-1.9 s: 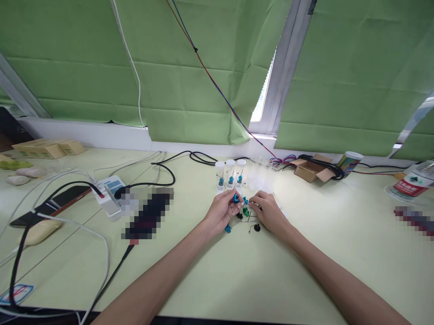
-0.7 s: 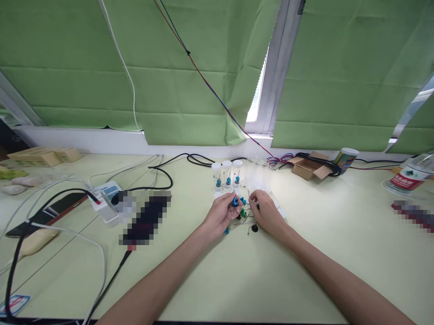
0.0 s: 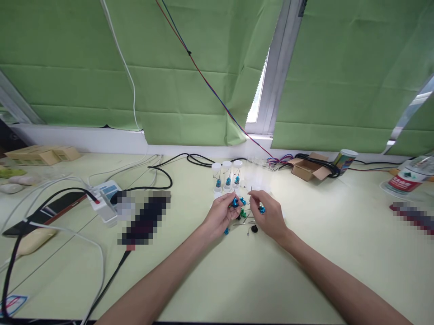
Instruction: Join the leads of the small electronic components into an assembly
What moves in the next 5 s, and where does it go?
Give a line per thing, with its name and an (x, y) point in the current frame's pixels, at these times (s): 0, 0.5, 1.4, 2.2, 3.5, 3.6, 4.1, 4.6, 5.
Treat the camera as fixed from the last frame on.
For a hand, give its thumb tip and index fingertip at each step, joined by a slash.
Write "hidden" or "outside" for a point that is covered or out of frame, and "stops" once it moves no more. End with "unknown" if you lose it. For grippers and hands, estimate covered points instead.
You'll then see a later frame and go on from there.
right hand: (253, 200)/(249, 195) (252, 204)/(241, 198) (252, 203)/(244, 205) (250, 204)/(242, 204) (252, 203)/(241, 204) (252, 203)/(241, 204) (249, 201)/(243, 201) (249, 197)/(245, 201) (253, 193)/(246, 197)

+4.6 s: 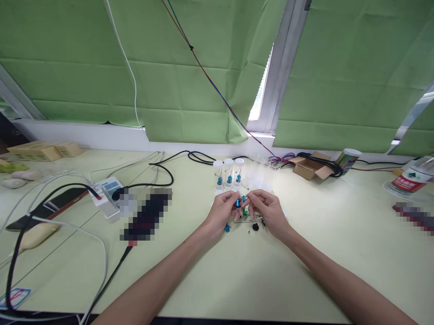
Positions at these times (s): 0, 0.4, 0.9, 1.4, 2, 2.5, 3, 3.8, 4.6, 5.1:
right hand: (251, 195)/(247, 199) (255, 191)/(247, 195) (254, 193)/(248, 197) (254, 194)/(251, 200) (254, 191)/(251, 202) (257, 190)/(252, 201) (257, 192)/(246, 196) (255, 195)/(246, 198) (251, 195)/(248, 184) (251, 197)/(245, 182)

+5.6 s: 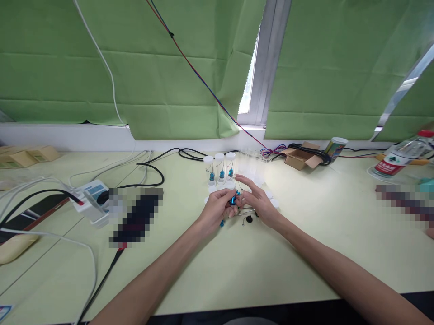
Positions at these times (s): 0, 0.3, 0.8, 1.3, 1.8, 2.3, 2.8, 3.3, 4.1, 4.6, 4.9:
right hand: (242, 192)/(235, 179) (243, 192)/(235, 180) (242, 192)/(234, 184) (242, 193)/(238, 192) (241, 193)/(238, 197) (243, 190)/(241, 199) (245, 187)/(242, 200) (246, 185)/(242, 197) (246, 186)/(243, 194) stops

